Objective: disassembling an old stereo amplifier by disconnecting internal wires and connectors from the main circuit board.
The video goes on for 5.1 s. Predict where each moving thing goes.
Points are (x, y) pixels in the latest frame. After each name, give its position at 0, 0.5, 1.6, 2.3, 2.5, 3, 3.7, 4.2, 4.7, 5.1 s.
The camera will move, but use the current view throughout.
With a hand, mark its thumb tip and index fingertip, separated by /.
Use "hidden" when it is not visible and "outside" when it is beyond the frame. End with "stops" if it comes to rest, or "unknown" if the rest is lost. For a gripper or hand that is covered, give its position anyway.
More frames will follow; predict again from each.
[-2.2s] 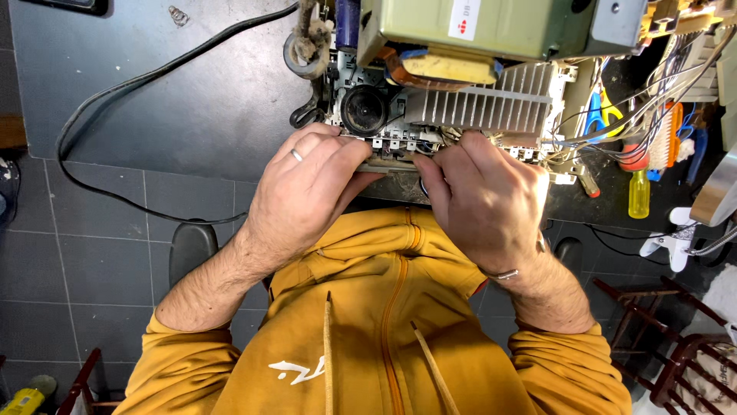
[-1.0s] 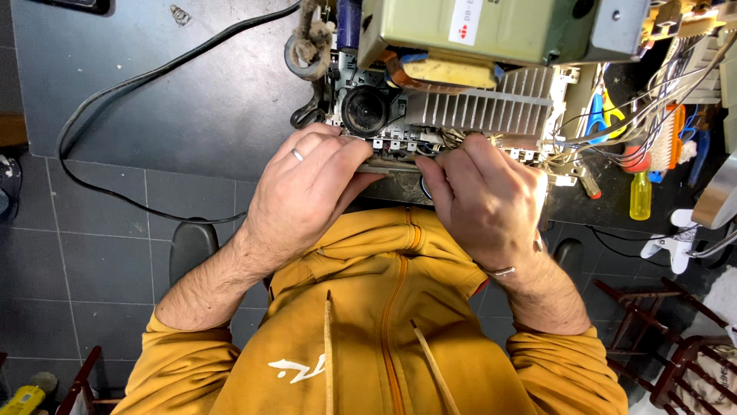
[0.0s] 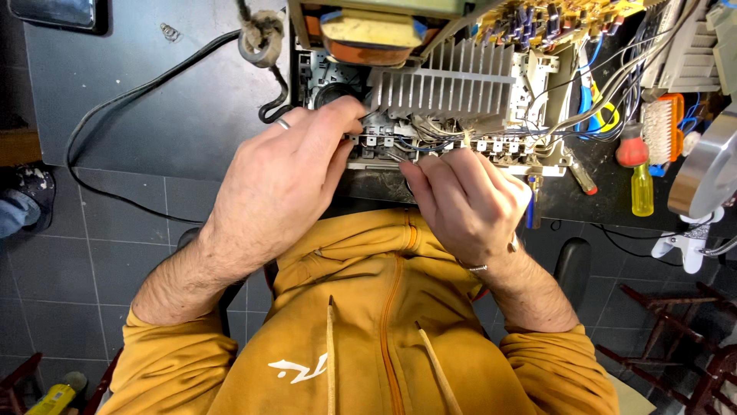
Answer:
metal tweezers: (398, 161) (401, 177) (395, 170) (382, 163) (380, 158) (380, 155) (385, 156) (390, 159) stops
left hand: (337, 144)/(358, 118) (325, 144)/(327, 160) (333, 149)/(323, 139) (329, 148)/(319, 147) (331, 150)/(321, 146) (331, 150)/(321, 147) (341, 145)/(356, 131) (338, 144)/(364, 134) (338, 137)/(371, 130) (345, 131)/(375, 131)
right hand: (404, 163)/(424, 168) (408, 190)/(421, 175) (407, 182)/(415, 171) (406, 169)/(396, 163) (400, 171)/(397, 158) (394, 163)/(394, 154) (401, 163)/(403, 159) (400, 161)/(403, 160) (406, 164)/(400, 160) (408, 161)/(400, 157)

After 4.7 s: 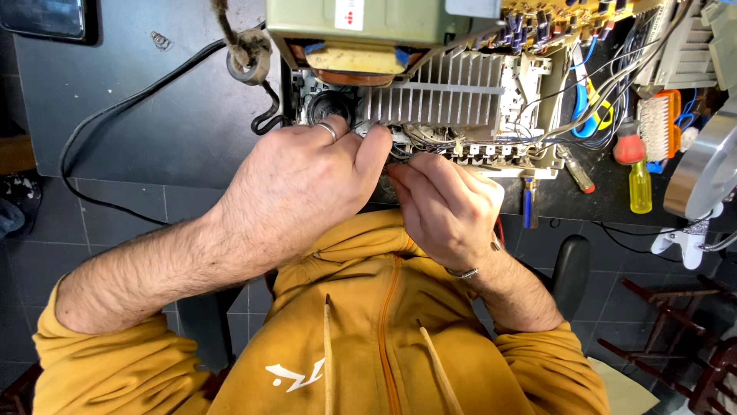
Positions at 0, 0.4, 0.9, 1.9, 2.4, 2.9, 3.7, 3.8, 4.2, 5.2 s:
left hand: (330, 145)/(363, 138) (337, 140)/(367, 139) (328, 138)/(353, 146) (333, 151)/(328, 155) (339, 151)/(330, 149) (311, 144)/(338, 151) (323, 145)/(340, 155) (324, 146)/(342, 159) (329, 147)/(341, 163) (327, 152)/(339, 175)

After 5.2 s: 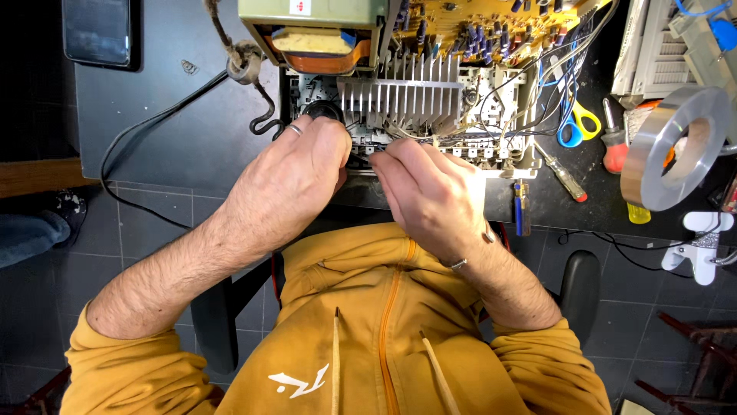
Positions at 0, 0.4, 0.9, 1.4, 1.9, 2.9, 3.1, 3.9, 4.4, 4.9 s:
left hand: (315, 148)/(324, 168) (327, 151)/(327, 164) (316, 147)/(321, 156) (298, 148)/(322, 157) (297, 149)/(329, 163) (304, 142)/(323, 168) (303, 141)/(321, 166) (300, 136)/(313, 152) (302, 144)/(328, 149) (327, 148)/(326, 148)

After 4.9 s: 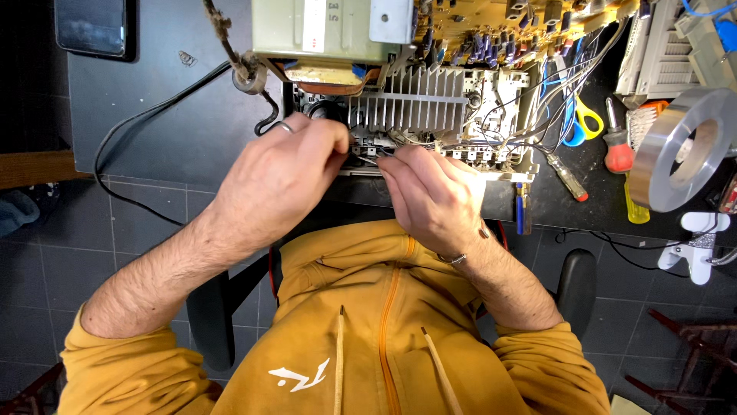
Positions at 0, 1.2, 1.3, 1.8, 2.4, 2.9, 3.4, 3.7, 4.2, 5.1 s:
left hand: (334, 150)/(333, 150) (325, 152)/(313, 145) (330, 152)/(321, 140) (304, 142)/(337, 156) (312, 144)/(336, 162) (323, 140)/(339, 158) (323, 142)/(339, 159) (311, 133)/(312, 143) (314, 152)/(305, 134) (320, 152)/(311, 144)

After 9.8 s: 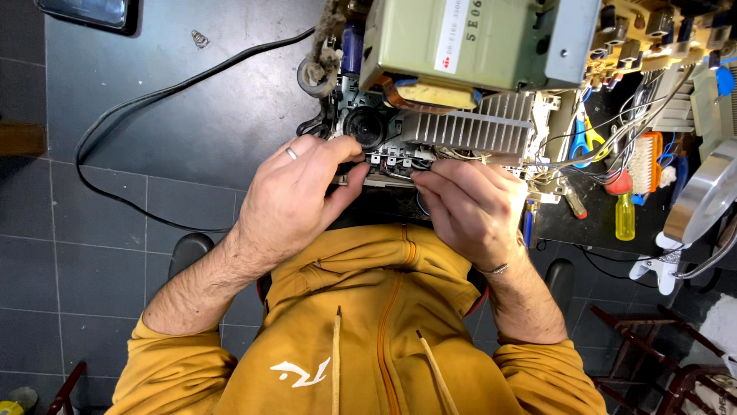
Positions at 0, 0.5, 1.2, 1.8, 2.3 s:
metal tweezers: (400, 175) (399, 172) (410, 176) (460, 212) (559, 221)
left hand: (359, 166)/(356, 149) (366, 159)/(367, 152) (364, 152)/(372, 152) (375, 154)/(381, 145) (384, 157)/(385, 144)
right hand: (421, 181)/(422, 182) (419, 175)/(415, 175) (426, 180)/(423, 173) (477, 219)/(476, 215) (572, 223)/(573, 222)

